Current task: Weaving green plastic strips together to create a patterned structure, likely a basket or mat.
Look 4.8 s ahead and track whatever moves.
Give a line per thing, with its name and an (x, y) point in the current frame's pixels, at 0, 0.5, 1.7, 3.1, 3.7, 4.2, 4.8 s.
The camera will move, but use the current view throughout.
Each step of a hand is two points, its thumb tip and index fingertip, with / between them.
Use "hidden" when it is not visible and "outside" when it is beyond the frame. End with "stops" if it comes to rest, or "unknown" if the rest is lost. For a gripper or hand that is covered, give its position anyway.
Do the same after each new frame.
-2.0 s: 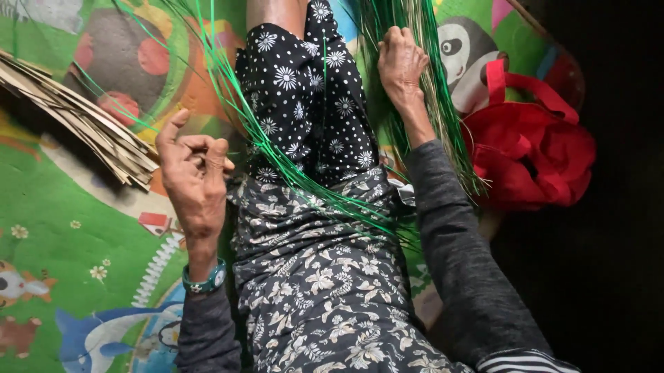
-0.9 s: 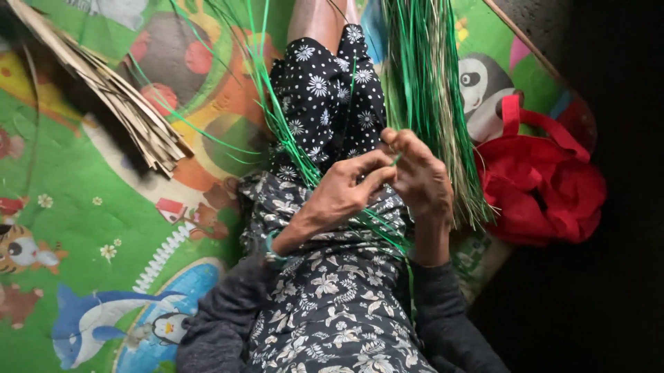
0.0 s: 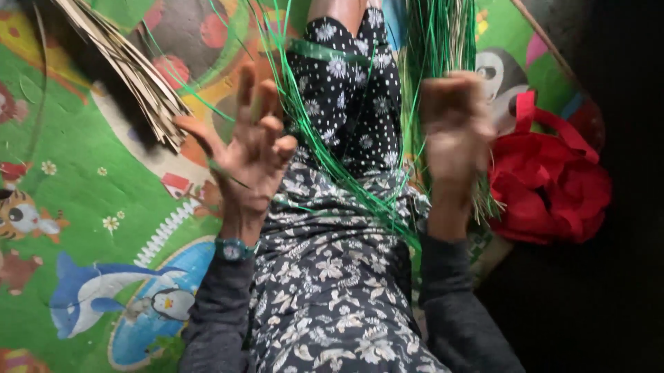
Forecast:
bunch of woven green plastic strips: (309, 137) (295, 128) (296, 150) (296, 150) (293, 134) (288, 131) (287, 130)
single green plastic strip: (413, 109) (310, 158) (298, 178) hidden hidden hidden hidden
left hand: (179, 123)/(245, 67) (300, 119)/(328, 126) (153, 94)/(172, 90) (207, 101)/(208, 97) (288, 134)/(280, 132) (283, 134)/(277, 133) (281, 132)/(275, 135)
right hand: (479, 97)/(463, 88) (310, 168)/(311, 176) (423, 244)/(425, 246) (338, 173)/(331, 162) (301, 129)/(302, 125) (301, 128)/(303, 124) (457, 88)/(443, 72)

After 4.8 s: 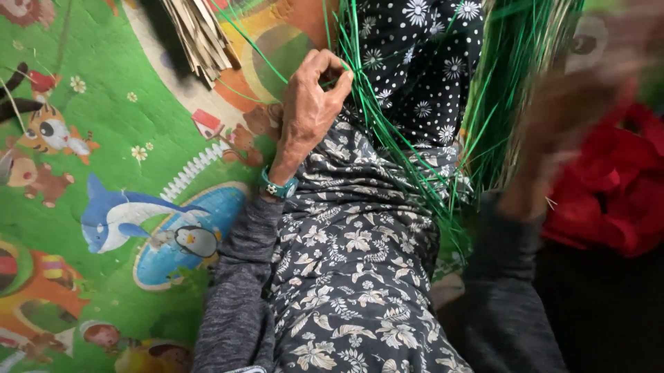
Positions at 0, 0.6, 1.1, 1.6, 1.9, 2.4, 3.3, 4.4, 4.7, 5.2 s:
bunch of woven green plastic strips: (357, 75) (356, 76) (357, 76) (358, 81) (358, 81) (359, 73) (362, 78) (359, 88) (359, 88) (375, 84)
left hand: (348, 76)/(341, 78) (347, 82)/(350, 78) (347, 86)/(349, 79) (348, 84)/(346, 79) (349, 84)/(348, 81) (348, 85)/(355, 73) (356, 89)/(351, 84) (355, 92)/(352, 88) (361, 94)/(350, 91) (370, 84)/(364, 82)
right hand: (576, 62)/(569, 36) (366, 85)/(357, 75) (362, 80)/(359, 72) (362, 94)/(373, 86) (364, 93)/(367, 76) (364, 82)/(362, 72) (367, 62)/(359, 44) (369, 149)/(360, 131) (372, 152)/(368, 137) (366, 94)/(357, 113)

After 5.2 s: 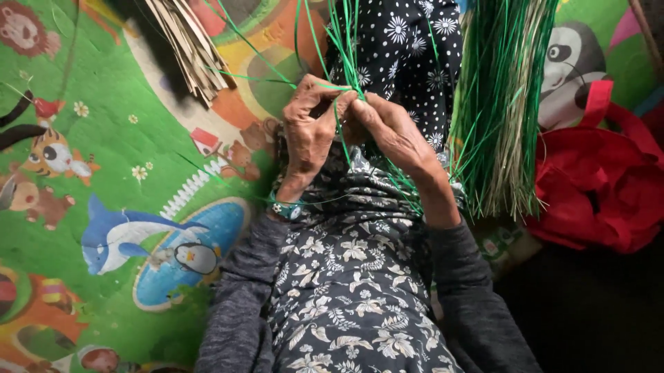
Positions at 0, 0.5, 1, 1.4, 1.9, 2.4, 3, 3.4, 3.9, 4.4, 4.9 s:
bunch of woven green plastic strips: (359, 93) (364, 92) (366, 78) (366, 87) (367, 85) (363, 83) (363, 81) (365, 81) (360, 81) stops
left hand: (354, 94)/(349, 91) (320, 48)/(324, 42) (343, 87)/(343, 88) (363, 86)/(357, 97) (336, 70)/(324, 86) (356, 52)/(352, 53) (358, 57)/(354, 58) (357, 61)/(357, 58) (341, 79)/(341, 90) (349, 87)/(348, 85) (353, 90)/(347, 95)
right hand: (351, 103)/(344, 122) (366, 94)/(359, 117) (372, 83)/(363, 106) (366, 92)/(358, 113) (369, 90)/(361, 115) (367, 88)/(359, 114) (366, 87)/(357, 114) (367, 88)/(358, 111) (368, 85)/(357, 110) (365, 86)/(357, 112) (460, 129)/(474, 142)

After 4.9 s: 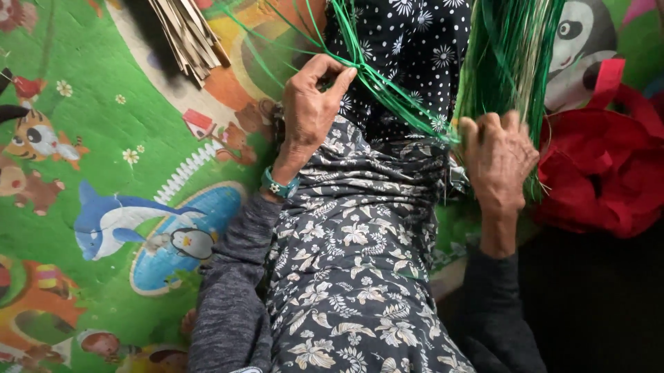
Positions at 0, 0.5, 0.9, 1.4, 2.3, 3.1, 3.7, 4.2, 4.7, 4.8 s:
bunch of woven green plastic strips: (361, 67) (340, 59) (345, 60) (354, 68) (363, 67) (364, 64) stops
left hand: (352, 71)/(346, 77) (347, 80)/(343, 55) (351, 83)/(349, 58) (353, 70)/(344, 78) (355, 65)/(346, 74) (355, 67)/(347, 62) (356, 68)/(354, 66) (354, 66)/(349, 67) stops
right hand: (466, 114)/(480, 128) (334, 53)/(341, 50) (325, 55)/(329, 49) (354, 50)/(358, 44) (428, 98)/(421, 97) (369, 85)/(367, 80) (360, 84)/(367, 81) (361, 87)/(366, 86) (380, 78)/(380, 78) (379, 78)/(379, 67)

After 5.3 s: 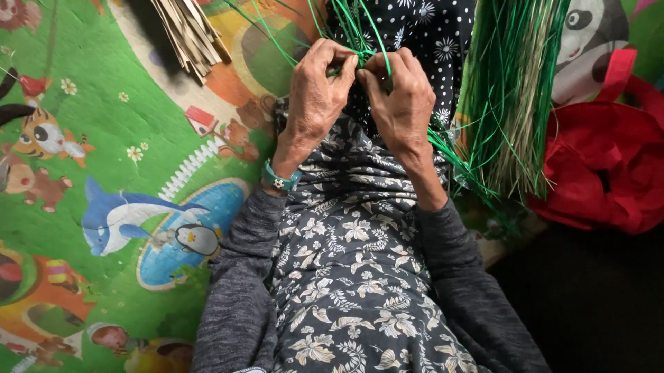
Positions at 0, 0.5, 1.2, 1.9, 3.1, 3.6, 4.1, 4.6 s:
right hand: (361, 73)/(371, 71) (356, 81)/(362, 82) (365, 40)/(369, 39) (359, 61)/(364, 52) (409, 88)/(407, 93) (366, 79)/(379, 85) (365, 71)/(372, 71) (365, 77)/(375, 86)

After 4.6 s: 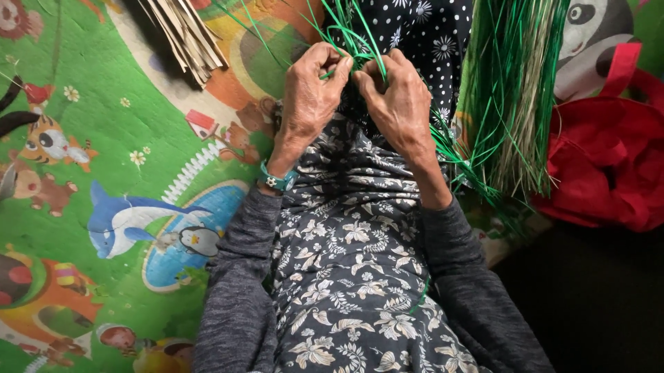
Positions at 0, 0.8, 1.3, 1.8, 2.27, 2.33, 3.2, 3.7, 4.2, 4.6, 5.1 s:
bunch of woven green plastic strips: (356, 60) (355, 60) (353, 58) (354, 65) (362, 61) (363, 65) (367, 66) (363, 69) (365, 63) (363, 62) (369, 65)
left hand: (349, 64)/(343, 66) (348, 64)/(342, 63) (346, 64)/(344, 60) (351, 66)/(342, 65) (354, 60)/(343, 68) (356, 59)/(345, 66) (365, 57)/(354, 63) (358, 12)/(354, 11) unknown
right hand: (358, 77)/(368, 86) (364, 63)/(371, 41) (358, 60)/(361, 44) (359, 81)/(362, 68) (376, 109)/(380, 99) (391, 119)/(437, 74) (376, 120)/(386, 81) (375, 121)/(384, 81) (381, 120)/(380, 80) (376, 120)/(377, 77) (370, 119)/(380, 78)

